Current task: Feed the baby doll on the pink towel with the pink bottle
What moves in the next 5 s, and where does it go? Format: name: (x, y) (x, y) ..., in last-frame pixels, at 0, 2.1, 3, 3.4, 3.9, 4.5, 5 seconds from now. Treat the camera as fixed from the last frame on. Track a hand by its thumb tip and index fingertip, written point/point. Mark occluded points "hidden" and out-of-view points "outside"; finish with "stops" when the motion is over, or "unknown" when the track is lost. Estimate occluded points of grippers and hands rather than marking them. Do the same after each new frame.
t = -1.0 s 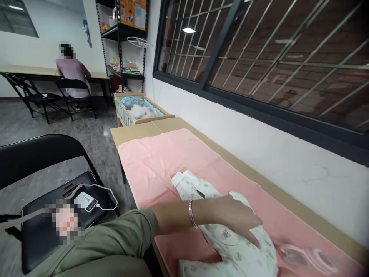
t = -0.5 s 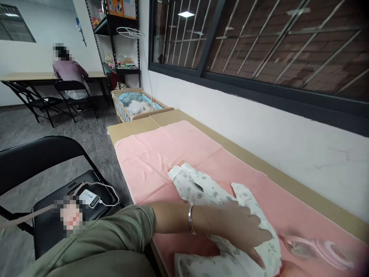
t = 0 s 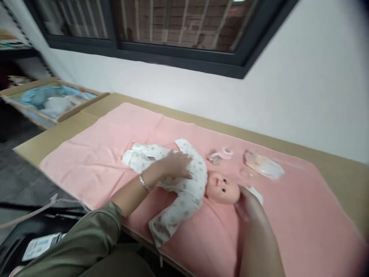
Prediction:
left hand: (192, 180)/(193, 163) (196, 171)/(203, 176) (196, 172)/(203, 175) (196, 170)/(198, 172) (197, 171)/(198, 174) (198, 168)/(198, 173) (194, 167)/(199, 171)
right hand: (235, 188)/(234, 186) (235, 184)/(230, 182) stops

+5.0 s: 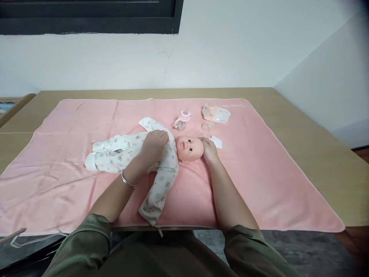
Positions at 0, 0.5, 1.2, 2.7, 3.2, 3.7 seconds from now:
left hand: (161, 143)/(166, 144) (160, 144)/(166, 145) (160, 145)/(166, 148) (176, 149)/(176, 152) (183, 184)/(174, 181) (182, 189)/(172, 181)
right hand: (199, 140)/(195, 142) (199, 140)/(195, 141) (199, 141)/(194, 141) (199, 140)/(194, 141) (199, 142)/(195, 142) (195, 139)/(187, 141)

